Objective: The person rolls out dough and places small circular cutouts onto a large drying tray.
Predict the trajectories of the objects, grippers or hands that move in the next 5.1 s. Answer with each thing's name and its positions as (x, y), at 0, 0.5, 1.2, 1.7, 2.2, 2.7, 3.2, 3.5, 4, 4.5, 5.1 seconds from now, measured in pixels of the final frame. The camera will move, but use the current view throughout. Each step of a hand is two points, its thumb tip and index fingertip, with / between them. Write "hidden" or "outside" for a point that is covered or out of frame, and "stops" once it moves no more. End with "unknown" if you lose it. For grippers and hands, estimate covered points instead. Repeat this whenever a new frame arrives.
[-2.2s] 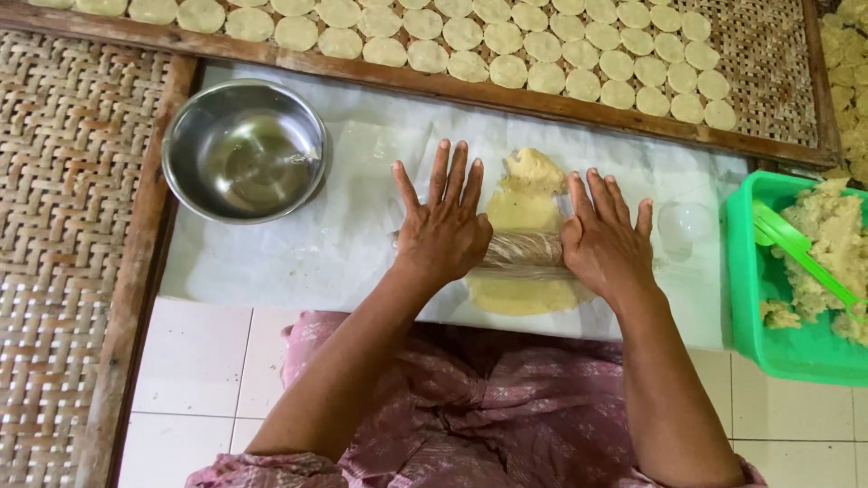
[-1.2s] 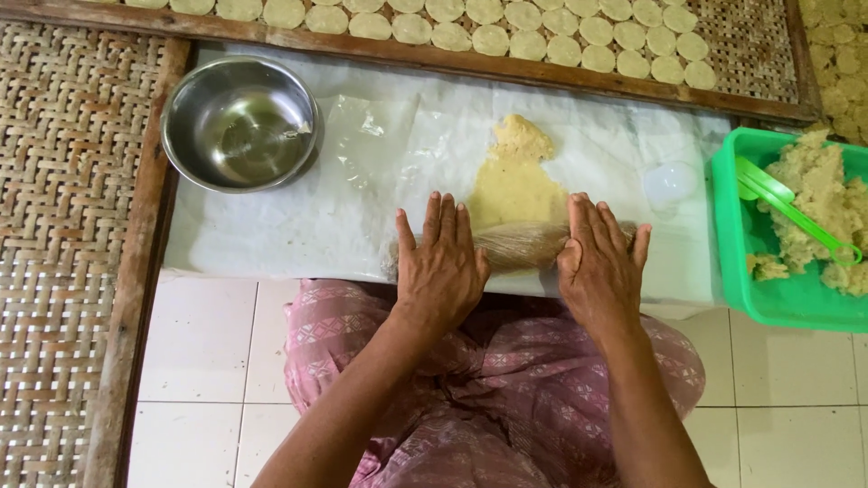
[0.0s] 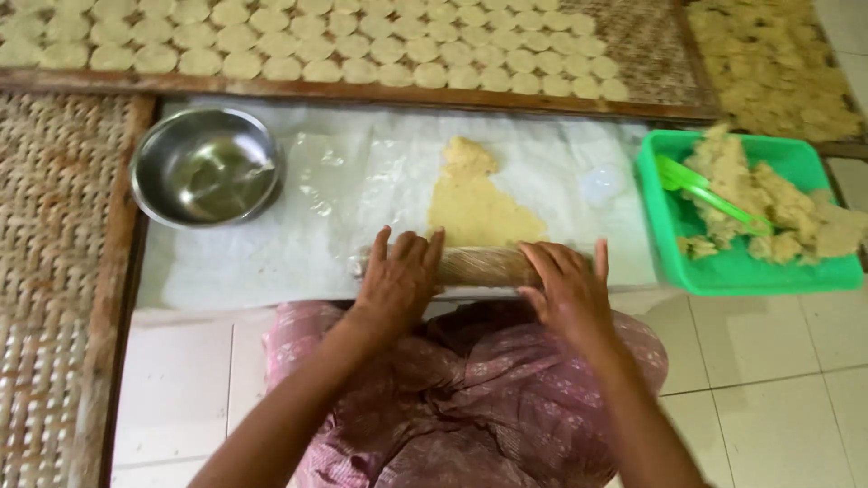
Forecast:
plastic-wrapped wooden rolling pin: (477, 267) (506, 250) (505, 168) (510, 199) (503, 235) (472, 188) (465, 155) (477, 194) (492, 223) (496, 223) (506, 235)
left hand: (439, 291)/(438, 228) (464, 267)/(473, 201) (488, 107)/(501, 51) (495, 172)/(489, 116) (465, 262)/(448, 214) (459, 178)/(437, 118) (447, 119)/(422, 60) (458, 204)/(425, 165) (450, 175)/(422, 120) (449, 208)/(429, 162) (464, 229)/(449, 177)
right hand: (527, 280)/(534, 231) (537, 284)/(552, 243) (567, 129)/(570, 135) (551, 183)/(555, 160) (541, 261)/(543, 207) (504, 167)/(514, 151) (497, 112)/(501, 85) (516, 171)/(517, 152) (509, 164)/(504, 137) (489, 176)/(493, 136) (516, 194)/(517, 152)

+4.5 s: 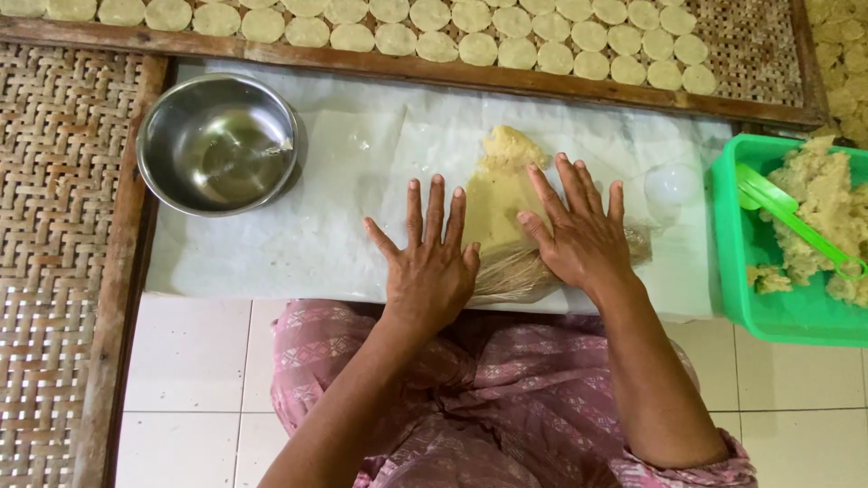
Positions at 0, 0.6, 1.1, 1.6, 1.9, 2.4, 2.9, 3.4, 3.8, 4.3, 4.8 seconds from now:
plastic-wrapped wooden rolling pin: (523, 271) (532, 290) (524, 295) (520, 297) (517, 247) (529, 214) (520, 288) (529, 175) (521, 189) (524, 241) (611, 212)
left hand: (473, 247)/(457, 193) (485, 275)/(477, 216) (481, 319)/(489, 265) (463, 294)/(492, 246) (505, 230)/(499, 158) (501, 166)/(508, 98) (461, 304)/(480, 246) (502, 138)/(505, 69) (491, 161)/(494, 98) (467, 243)/(467, 209) (472, 209)/(477, 141)
right hand: (523, 216)/(535, 167) (551, 246)/(560, 195) (548, 325)/(543, 265) (526, 330)/(552, 280) (544, 225)/(559, 186) (559, 183)/(570, 146) (548, 322)/(557, 265) (561, 148)/(566, 107) (547, 178)/(559, 132) (565, 270)/(571, 220) (617, 285)/(659, 242)

